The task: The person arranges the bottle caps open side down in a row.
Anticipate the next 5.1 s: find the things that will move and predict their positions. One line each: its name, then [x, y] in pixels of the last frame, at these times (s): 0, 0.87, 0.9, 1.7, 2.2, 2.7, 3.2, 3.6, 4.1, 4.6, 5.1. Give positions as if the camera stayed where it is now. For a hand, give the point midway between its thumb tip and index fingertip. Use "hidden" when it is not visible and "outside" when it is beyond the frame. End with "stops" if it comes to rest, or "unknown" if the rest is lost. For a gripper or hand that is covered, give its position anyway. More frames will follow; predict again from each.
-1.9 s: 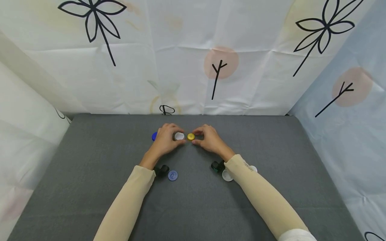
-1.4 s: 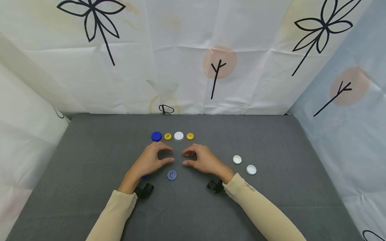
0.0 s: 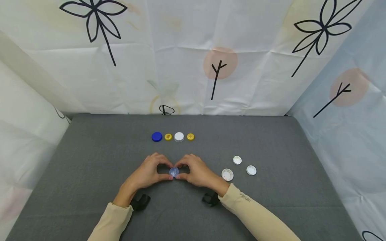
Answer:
light blue bottle cap with logo: [174, 172] [197, 153] [197, 153] [197, 151] [197, 150] [201, 141] [201, 135] stops
left hand: [172, 175] [194, 156] [194, 156] [193, 153] [195, 152] [200, 143] [200, 137] [199, 137] [198, 138] [182, 137] [151, 153]
right hand: [173, 174] [196, 156] [196, 156] [198, 152] [197, 152] [201, 143] [201, 136] [200, 137] [200, 138] [191, 141] [168, 161]

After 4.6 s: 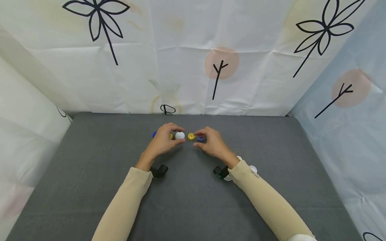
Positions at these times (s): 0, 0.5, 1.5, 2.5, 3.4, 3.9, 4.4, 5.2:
small dark blue bottle cap: [144, 173] [144, 173] [146, 171] [176, 159] [195, 154] [197, 153] [196, 152] [211, 135]
left hand: [183, 137] [153, 152] [145, 174] [174, 162] [192, 156] [192, 154] [195, 154] [211, 137]
right hand: [192, 141] [169, 161] [148, 173] [176, 161] [196, 156] [198, 154] [198, 154] [212, 137]

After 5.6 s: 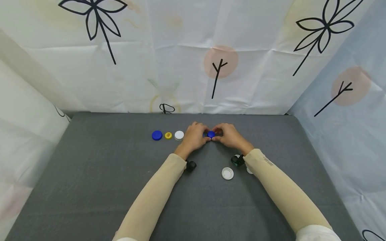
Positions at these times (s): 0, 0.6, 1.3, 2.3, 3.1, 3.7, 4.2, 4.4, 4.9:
small white bottle cap with print: [238, 158] [238, 158] [238, 158] [233, 153] [204, 153] [198, 149] [199, 151] [205, 150] [221, 137]
left hand: [210, 135] [210, 136] [230, 153] [230, 154] [201, 154] [195, 149] [198, 153] [204, 152] [219, 138]
right hand: [211, 136] [212, 136] [234, 154] [234, 156] [205, 154] [199, 150] [200, 153] [205, 152] [221, 138]

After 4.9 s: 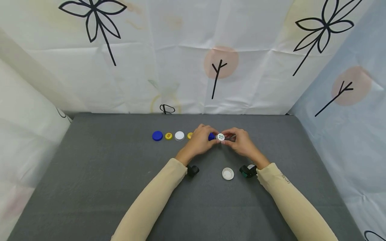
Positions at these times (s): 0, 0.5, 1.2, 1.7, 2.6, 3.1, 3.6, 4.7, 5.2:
large white bottle cap: [228, 174] [228, 174] [228, 174] [228, 174] [227, 167] [215, 156] [201, 154] [201, 151] [225, 142]
left hand: [219, 139] [220, 138] [218, 139] [223, 167] [225, 169] [212, 157] [197, 153] [199, 152] [222, 144]
right hand: [221, 139] [222, 138] [225, 143] [228, 170] [227, 170] [215, 158] [202, 155] [201, 153] [225, 144]

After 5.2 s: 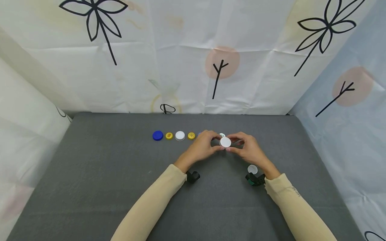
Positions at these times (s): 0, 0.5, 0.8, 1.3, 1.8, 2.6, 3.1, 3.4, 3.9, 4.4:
large white bottle cap: [226, 142] [233, 136] stops
medium white bottle cap: [253, 169] [253, 169] [253, 169] [253, 169] [253, 169] [249, 165] [220, 159] [203, 157] [197, 155] [200, 152]
left hand: [223, 144] [230, 137] [230, 137] [233, 137] [248, 162] [248, 167] [218, 161] [202, 159] [195, 156] [196, 154]
right hand: [226, 144] [234, 137] [233, 138] [239, 140] [254, 164] [250, 168] [220, 162] [203, 160] [198, 156] [202, 153]

